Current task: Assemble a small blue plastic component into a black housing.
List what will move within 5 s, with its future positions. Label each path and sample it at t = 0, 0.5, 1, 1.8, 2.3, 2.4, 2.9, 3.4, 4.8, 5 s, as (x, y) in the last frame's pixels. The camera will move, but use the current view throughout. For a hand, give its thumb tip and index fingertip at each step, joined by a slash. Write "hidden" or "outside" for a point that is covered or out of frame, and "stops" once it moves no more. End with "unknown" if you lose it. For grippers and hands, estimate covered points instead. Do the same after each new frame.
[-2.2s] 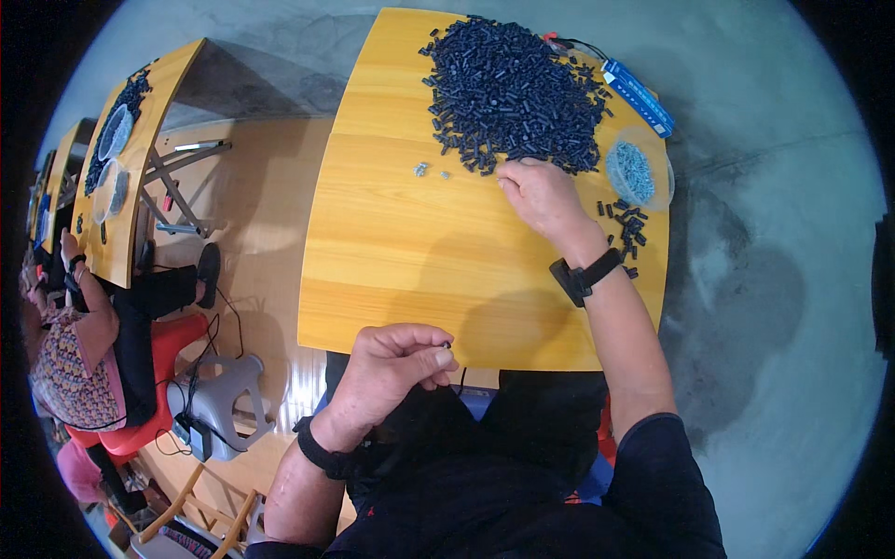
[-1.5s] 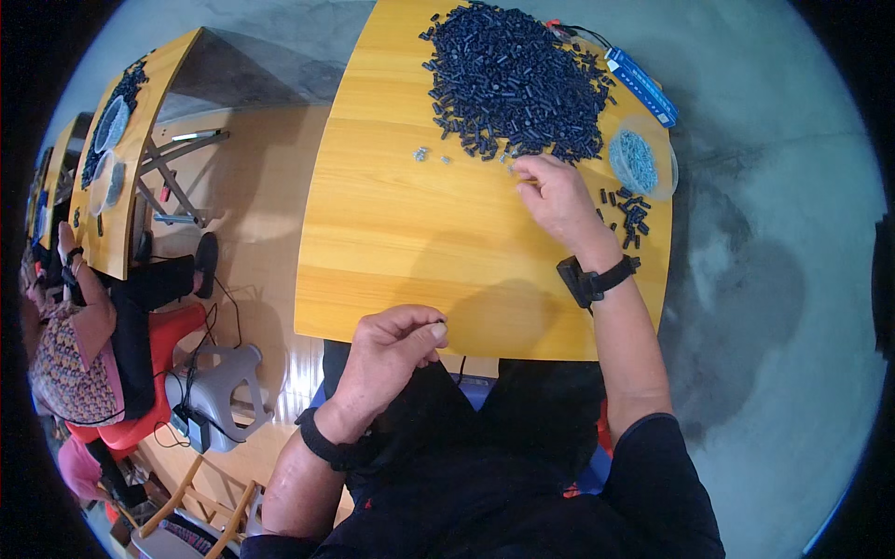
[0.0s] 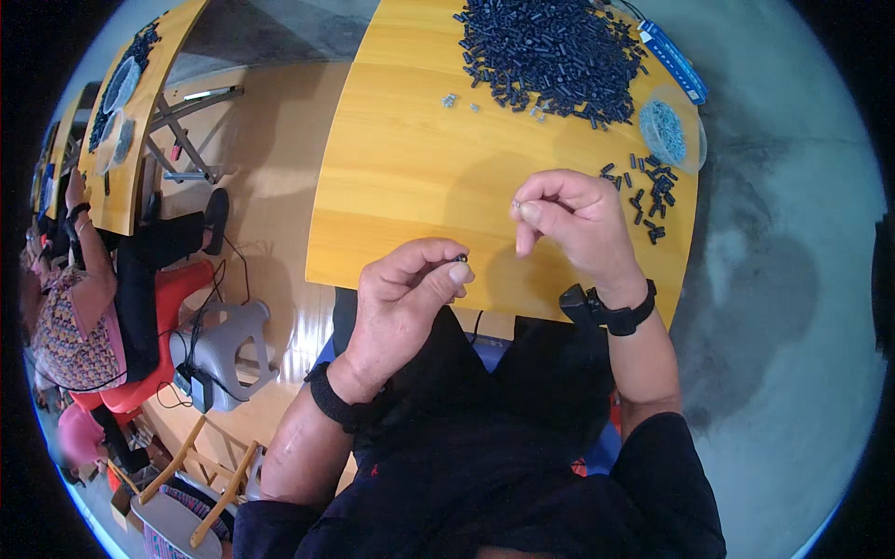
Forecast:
black plastic housing: (461, 259) (459, 246) (452, 254) (448, 242) (466, 254) (466, 253) (468, 265) (467, 262) (454, 272) (462, 275)
small light blue plastic component: (516, 205) (487, 258) (465, 254) (483, 237) (474, 252) (473, 252) (474, 264) (477, 260) hidden (468, 272)
left hand: (461, 272)/(464, 255) (458, 256)/(464, 244) (455, 264)/(454, 245) (447, 256)/(447, 234) (468, 273)/(464, 251) (468, 273)/(465, 251) (474, 280)/(472, 261) (471, 276)/(473, 257) (463, 278)/(469, 266) (466, 281)/(471, 268)
right hand: (525, 206)/(520, 208) (501, 250)/(497, 244) (477, 253)/(473, 255) (491, 246)/(487, 243) (490, 255)/(486, 253) (488, 257)/(486, 253) (488, 265)/(486, 254) (494, 265)/(491, 254) (484, 289)/(476, 275) (515, 208)/(512, 199)

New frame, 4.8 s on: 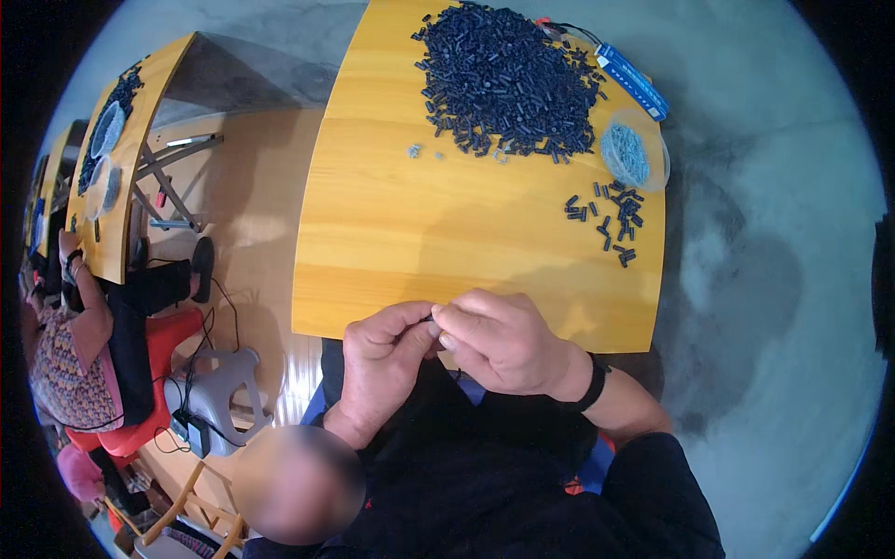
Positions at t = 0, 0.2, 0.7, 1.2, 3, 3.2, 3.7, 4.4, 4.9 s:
black plastic housing cap: hidden hidden (477, 154) (486, 176) (454, 309) (451, 315) stops
right hand: (454, 333)/(445, 321) (479, 253)/(475, 245) (479, 158)/(483, 153) (491, 167)/(487, 182) (473, 299)/(455, 302) (467, 303)/(453, 309) (470, 304)/(456, 307) (464, 310)/(453, 315) (457, 310)/(448, 315)

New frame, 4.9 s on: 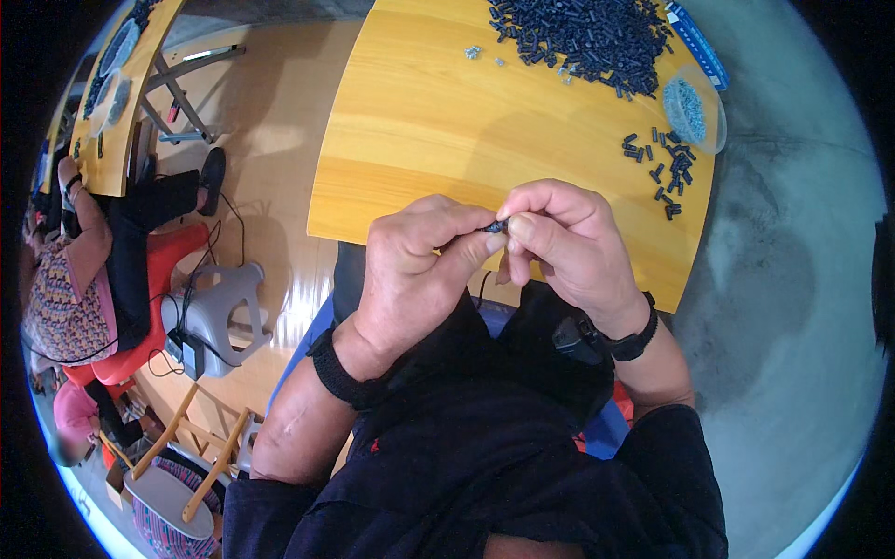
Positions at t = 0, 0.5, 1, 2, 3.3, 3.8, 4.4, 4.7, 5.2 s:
black plastic housing: (492, 226) (492, 228) (494, 229) (504, 249) hidden (506, 268) stops
black plastic housing cap: (503, 225) (503, 226) (507, 225) (515, 247) hidden hidden (517, 263) stops
left hand: (495, 240)/(495, 224) (495, 244)/(495, 223) (497, 240)/(506, 222) (510, 261)/(515, 245) (504, 289)/(524, 273) (505, 284)/(516, 266) (509, 280)/(511, 252) (503, 273)/(515, 248) (502, 276)/(514, 250)
right hand: (515, 220)/(501, 224) (521, 218)/(507, 218) (528, 219)/(512, 212) (528, 230)/(492, 265) (502, 270)/(484, 310) (515, 245)/(469, 296) (537, 239)/(488, 290) (538, 248)/(493, 291) (546, 243)/(488, 282)

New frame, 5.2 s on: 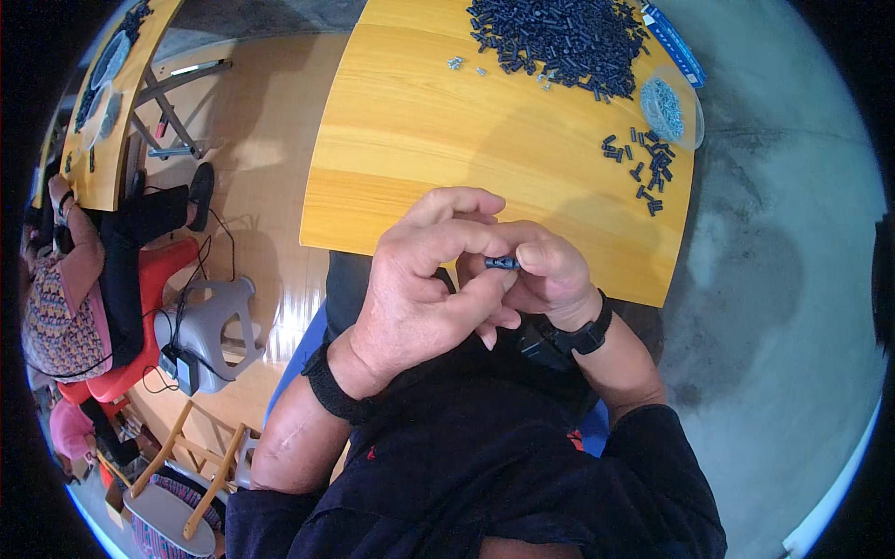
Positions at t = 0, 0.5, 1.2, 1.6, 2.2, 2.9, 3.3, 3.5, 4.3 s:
black plastic housing: (494, 263) (495, 264) (487, 237) (489, 238) (489, 234) (499, 258) (493, 260) (491, 257) (477, 243)
black plastic housing cap: (509, 263) (509, 261) (496, 235) (502, 233) (500, 232) (511, 255) (507, 256) (507, 253) (493, 239)
left hand: (492, 274)/(503, 248) (492, 269)/(506, 248) (481, 248)/(486, 226) (499, 253)/(500, 232) (495, 251)/(496, 231) (496, 272)/(501, 249) (492, 269)/(500, 250) (492, 267)/(499, 248) (482, 254)/(484, 241)
right hand: (533, 240)/(479, 280) (529, 246)/(468, 274) (508, 222)/(492, 234) (517, 218)/(508, 234) (514, 214)/(503, 233) (535, 239)/(474, 266) (530, 239)/(475, 269) (529, 238)/(476, 270) (515, 212)/(463, 256)

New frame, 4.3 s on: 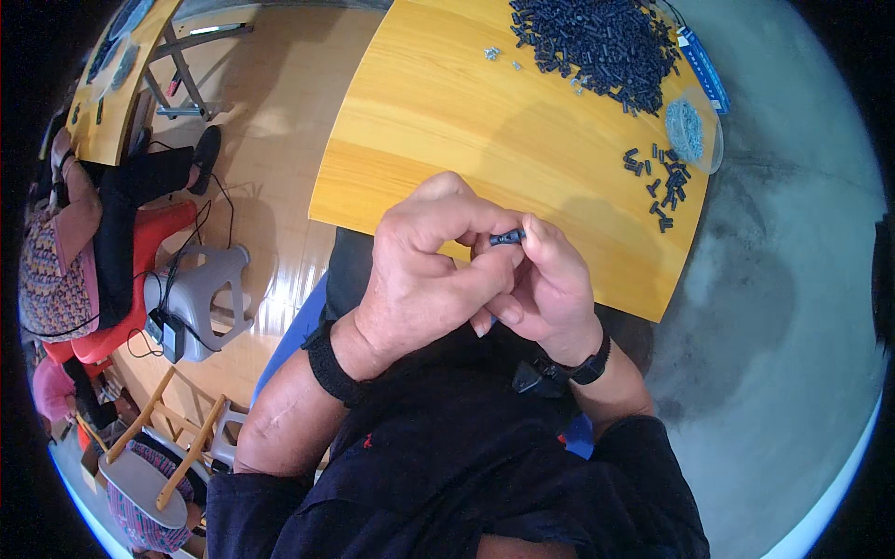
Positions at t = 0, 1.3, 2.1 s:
black plastic housing: (499, 239) (497, 228) (580, 170)
black plastic housing cap: (516, 236) (512, 226) (587, 172)
left hand: (502, 250)/(507, 237) (500, 242)/(501, 222) (476, 236)/(466, 193)
right hand: (541, 213)/(484, 251) (526, 224)/(523, 222) (591, 174)/(589, 173)

